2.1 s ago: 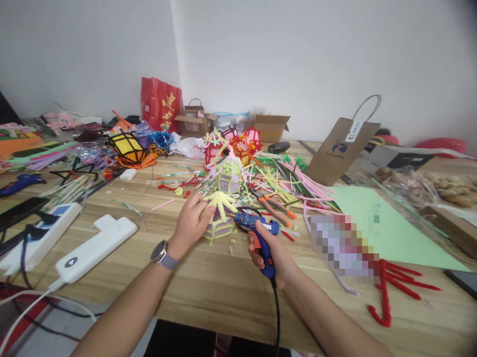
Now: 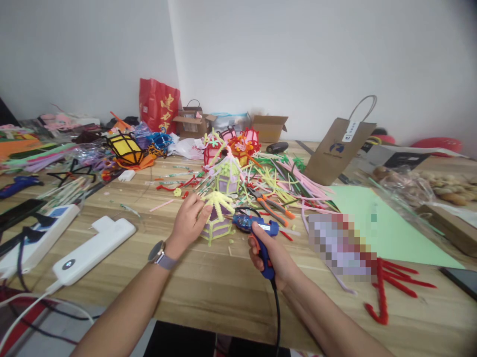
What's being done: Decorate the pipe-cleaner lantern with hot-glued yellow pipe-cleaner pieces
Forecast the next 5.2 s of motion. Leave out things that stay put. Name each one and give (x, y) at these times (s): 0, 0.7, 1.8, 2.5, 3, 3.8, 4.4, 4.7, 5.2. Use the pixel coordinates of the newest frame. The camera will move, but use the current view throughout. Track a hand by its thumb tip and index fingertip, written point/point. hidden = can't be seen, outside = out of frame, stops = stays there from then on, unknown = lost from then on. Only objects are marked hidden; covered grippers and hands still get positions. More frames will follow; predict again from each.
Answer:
blue hot glue gun: (260, 232) (260, 233) (265, 256) (257, 266) stops
left hand: (209, 205)/(203, 218) (208, 205)/(202, 219) (189, 198)/(200, 196) (231, 207)/(225, 202) (230, 208)/(226, 205) (212, 205)/(213, 196) (208, 212)/(210, 203) stops
right hand: (249, 220)/(253, 244) (250, 221)/(251, 244) (257, 255)/(258, 261) (234, 214)/(230, 215) (227, 211)/(225, 212) (229, 211)/(227, 216) (232, 211)/(230, 216) (229, 215)/(227, 219) (227, 213)/(224, 218)

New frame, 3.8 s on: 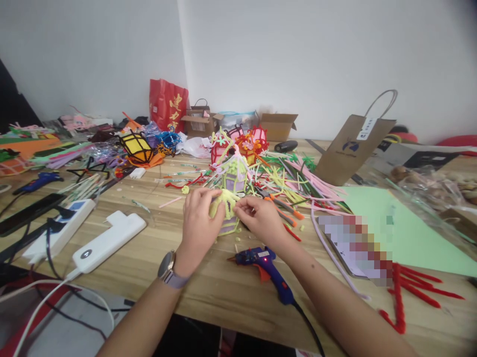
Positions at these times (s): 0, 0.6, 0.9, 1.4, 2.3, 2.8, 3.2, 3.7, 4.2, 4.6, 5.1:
left hand: (220, 202)/(221, 194) (216, 209)/(218, 201) (216, 209)/(218, 201) (217, 208)/(220, 202) (216, 207)/(222, 208) (222, 210)/(221, 211) (220, 210)/(219, 214) (220, 209)/(220, 212) stops
right hand: (236, 209)/(235, 213) (240, 209)/(237, 214) (237, 212)/(234, 217) (234, 210)/(232, 215) (234, 211)/(228, 218) (232, 210)/(231, 212) (230, 213)/(230, 218) (231, 212)/(231, 217) (231, 212)/(232, 218) (264, 187)/(261, 194) (303, 203)/(298, 206)

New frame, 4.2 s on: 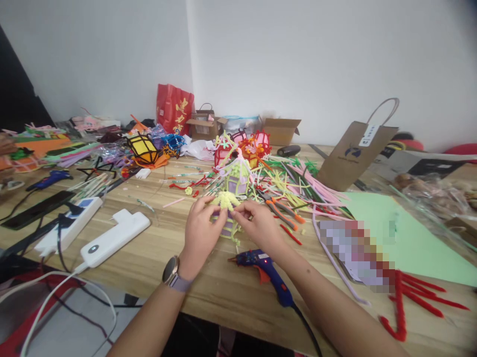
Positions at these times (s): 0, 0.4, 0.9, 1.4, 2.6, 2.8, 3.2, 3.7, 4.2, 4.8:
pale cream pipe-cleaner piece: hidden hidden hidden hidden hidden hidden (277, 221) (271, 230) (277, 234) (279, 240)
left hand: (222, 209)/(222, 211) (222, 209)/(221, 211) (224, 211)/(221, 210) (221, 208)/(217, 207) (258, 227)/(251, 241) (263, 247)/(260, 255) (266, 250)/(281, 239) (257, 237)/(266, 230) (260, 243)/(273, 230) (263, 247)/(275, 236)
right hand: (234, 213)/(234, 219) (266, 190)/(263, 196) (304, 207)/(300, 210) (314, 206)/(316, 205) (299, 194)/(303, 190) (298, 188)/(302, 185) (293, 220)/(290, 223) (277, 196)/(277, 203) (260, 191)/(263, 190) (287, 187)/(290, 182)

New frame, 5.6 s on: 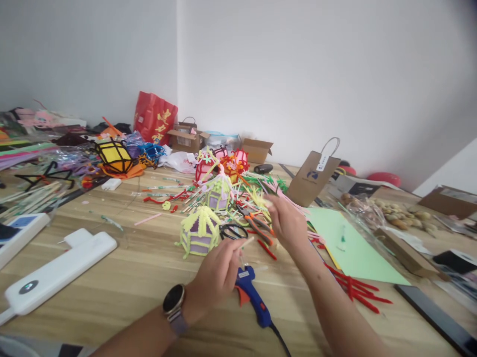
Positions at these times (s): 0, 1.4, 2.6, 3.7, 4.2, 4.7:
blue hot glue gun: (250, 291) (250, 291) (250, 291) (265, 247) (265, 251) (261, 252)
pale cream pipe-cleaner piece: (247, 243) (236, 243) (247, 260) (221, 244) stops
short yellow pipe-cleaner piece: (262, 202) (244, 247) (250, 238) (237, 227) stops
left hand: (237, 254)/(248, 242) (237, 242)/(237, 253) (246, 259)/(248, 269) (218, 250)/(222, 252) (216, 252)/(218, 261) (216, 252)/(220, 258)
right hand: (270, 205)/(263, 198) (251, 253)/(244, 249) (259, 234)/(252, 231) (261, 256)/(259, 263) (258, 255)/(255, 266) (255, 256)/(255, 273)

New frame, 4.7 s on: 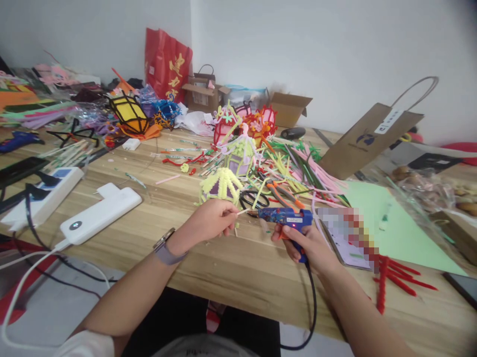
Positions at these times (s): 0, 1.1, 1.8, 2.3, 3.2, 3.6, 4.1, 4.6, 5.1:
blue hot glue gun: (289, 222) (292, 221) (299, 222) (277, 247) (278, 256) stops
pale cream pipe-cleaner piece: (242, 212) (243, 212) (247, 208) (246, 203) (250, 210) (267, 207) (274, 211) stops
short yellow pipe-cleaner piece: (259, 194) (259, 194) (259, 194) (259, 194) (279, 191) (284, 208) (287, 212) stops
left hand: (236, 216)/(240, 222) (238, 216)/(234, 227) (246, 215)/(244, 220) (245, 209)/(249, 202) (250, 216)/(253, 216) (266, 215)/(271, 208) (277, 218)/(278, 211) (276, 220)/(277, 213) (277, 213)/(273, 223)
right hand: (281, 225)/(277, 240) (284, 223)/(278, 238) (294, 253)/(289, 227) (278, 255)/(290, 272) (279, 163)/(273, 169) (282, 216)/(278, 222) (289, 214)/(283, 223) (288, 213)/(284, 223) (286, 215)/(287, 230)

